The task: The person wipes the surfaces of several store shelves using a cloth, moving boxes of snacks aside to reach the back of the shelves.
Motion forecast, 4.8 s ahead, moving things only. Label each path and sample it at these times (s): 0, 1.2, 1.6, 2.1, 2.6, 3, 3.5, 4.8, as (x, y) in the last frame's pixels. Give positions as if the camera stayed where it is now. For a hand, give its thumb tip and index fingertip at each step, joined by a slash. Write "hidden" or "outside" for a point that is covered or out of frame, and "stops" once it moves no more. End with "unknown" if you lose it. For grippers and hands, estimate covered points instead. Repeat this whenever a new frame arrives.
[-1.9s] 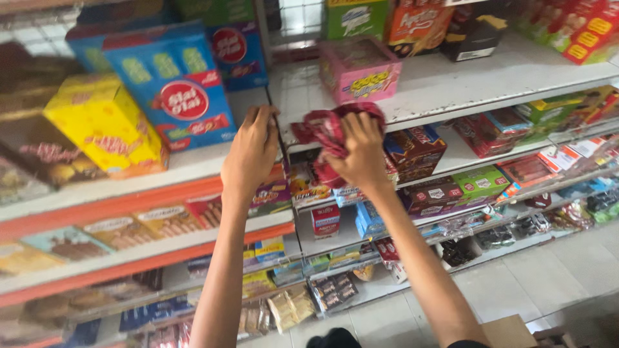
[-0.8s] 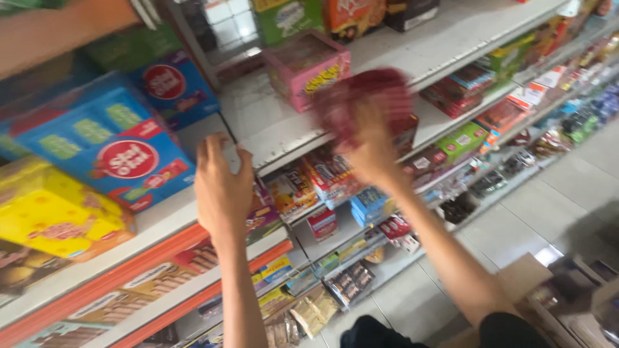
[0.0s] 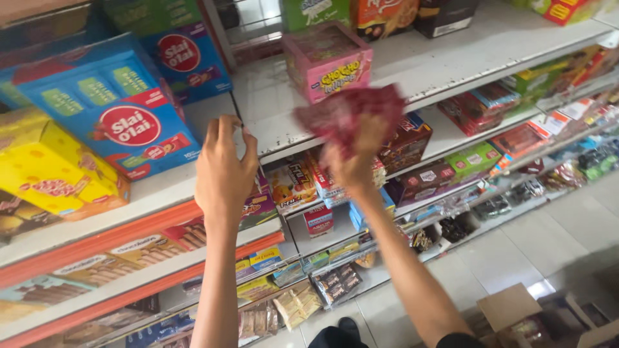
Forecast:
red striped cloth: (350, 116) (333, 121) (335, 123) (347, 125) (454, 65) (435, 77) (419, 67) (463, 60)
left hand: (246, 130)/(237, 124) (245, 145)/(245, 131) (246, 143)/(243, 132) (245, 141)/(241, 137) (353, 125)/(352, 112) (407, 77)/(406, 58) (390, 62)/(382, 62) (394, 85)/(401, 67)
right hand: (332, 138)/(353, 120) (305, 132)/(326, 117) (304, 134)/(331, 120) (326, 150)/(346, 120) (418, 66)/(428, 50) (429, 111)/(417, 83) (406, 104)/(402, 69) (410, 89)/(413, 77)

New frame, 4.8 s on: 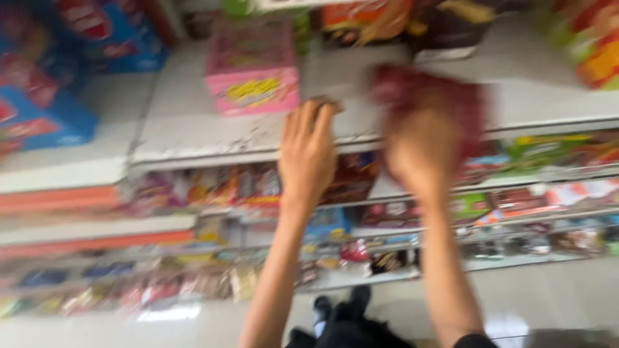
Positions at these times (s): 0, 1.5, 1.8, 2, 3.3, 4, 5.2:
red striped cloth: (428, 116) (529, 108) (437, 127) (384, 131) (540, 85) (500, 104) (567, 118)
left hand: (325, 129)/(335, 110) (325, 128)/(328, 117) (328, 134)/(330, 118) (329, 134)/(327, 111) (336, 124)/(324, 104) (443, 101)/(442, 72) (437, 97)/(443, 71)
right hand: (354, 135)/(365, 120) (524, 123)/(530, 102) (410, 143)/(421, 132) (347, 158)/(358, 130) (513, 97)/(524, 74) (475, 121)/(485, 96) (536, 142)/(563, 123)

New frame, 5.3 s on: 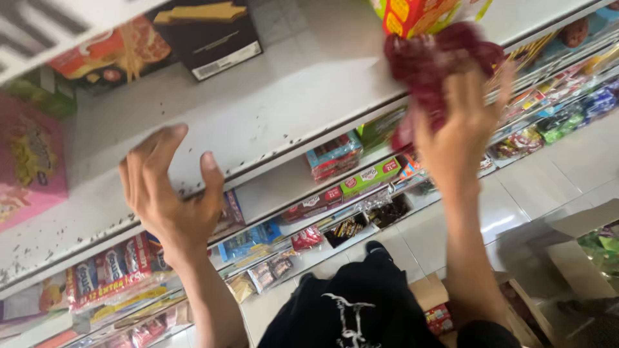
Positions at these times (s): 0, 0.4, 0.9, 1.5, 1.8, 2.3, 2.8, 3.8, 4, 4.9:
red striped cloth: (440, 72) (404, 83) (356, 169) (399, 264) (391, 237) (409, 226) (348, 254) (268, 203) (275, 199) (275, 198)
left hand: (207, 154)/(183, 138) (371, 127)/(359, 100) (400, 223)/(333, 211) (369, 255)/(360, 245) (353, 243)/(359, 222) (416, 253)/(382, 229) (329, 280)/(322, 252) (276, 190)/(264, 170) (267, 192)/(265, 172) (300, 197)/(285, 186)
right hand: (405, 113)/(424, 87) (396, 126)/(398, 85) (389, 194)/(366, 171) (434, 263)/(401, 249) (422, 232)/(390, 212) (406, 198)/(387, 196) (356, 232)/(339, 219) (287, 252)/(292, 208) (295, 258)/(292, 232) (337, 195)/(339, 170)

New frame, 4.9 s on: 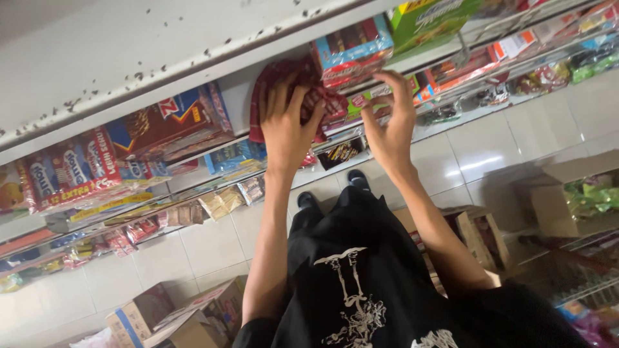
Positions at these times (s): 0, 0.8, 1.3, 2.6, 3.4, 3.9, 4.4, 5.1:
red striped cloth: (293, 100) (282, 105) (275, 99) (200, 243) (133, 223) (129, 218) (118, 222) (283, 199)
left hand: (322, 104)/(308, 87) (294, 65)/(277, 76) (298, 72)/(277, 61) (183, 239)/(196, 221) (134, 214)/(120, 205) (126, 211)/(123, 201) (117, 212)/(115, 208) (240, 205)/(238, 190)
right hand: (366, 107)/(377, 75) (390, 130)/(387, 100) (384, 147)/(379, 109) (209, 247)/(196, 210) (162, 205)/(161, 185) (156, 210)/(157, 183) (155, 205)/(151, 185) (284, 188)/(283, 185)

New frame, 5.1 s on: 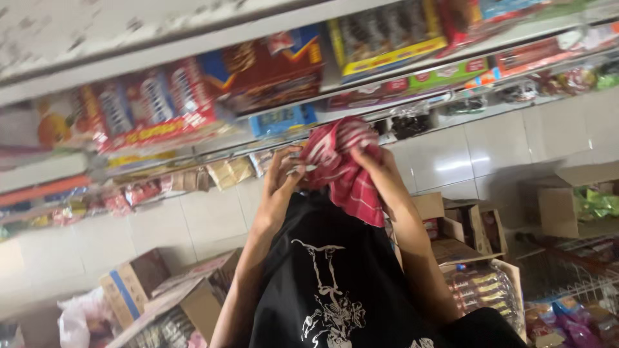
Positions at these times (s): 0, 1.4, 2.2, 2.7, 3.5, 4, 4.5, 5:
red striped cloth: (346, 164) (518, 56) outside (596, 36) (548, 49) (480, 84) (258, 167) (214, 132)
left hand: (300, 167)/(297, 150) (461, 112)/(458, 107) outside outside (520, 108)/(520, 99) (423, 150)/(419, 140) (251, 178)/(264, 165) (225, 150)/(213, 132)
right hand: (352, 152)/(345, 150) (536, 26)/(517, 26) outside (615, 29)/(601, 9) (531, 52)/(535, 46) (477, 89)/(490, 70) (270, 210)/(254, 179) (257, 216)/(254, 204)

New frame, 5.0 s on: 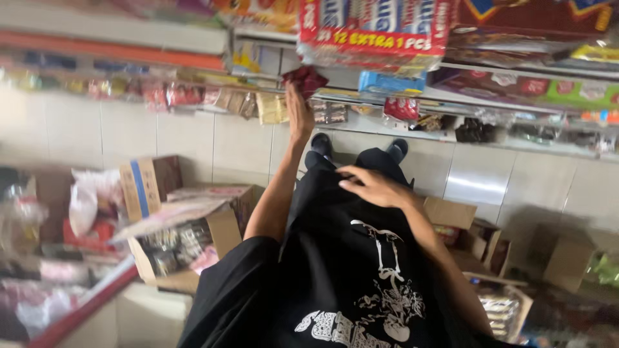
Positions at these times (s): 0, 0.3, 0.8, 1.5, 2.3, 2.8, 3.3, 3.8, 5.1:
red striped cloth: (305, 80) (330, 90) (343, 97) (361, 108) (364, 105) (357, 104) (357, 100) (355, 102) (288, 114)
left hand: (308, 104)/(305, 80) (318, 112)/(321, 79) (336, 103)/(331, 86) (381, 94)/(368, 76) (372, 85)/(358, 66) (374, 104)/(362, 74) (369, 96)/(360, 62) (367, 103)/(357, 67) (295, 96)/(277, 83)
right hand: (340, 185)/(335, 170) (376, 137)/(372, 131) (384, 85)/(428, 76) (384, 104)/(397, 86) (384, 94)/(401, 77) (385, 104)/(418, 69) (386, 99)/(410, 74) (377, 101)/(396, 83) (315, 102)/(324, 84)

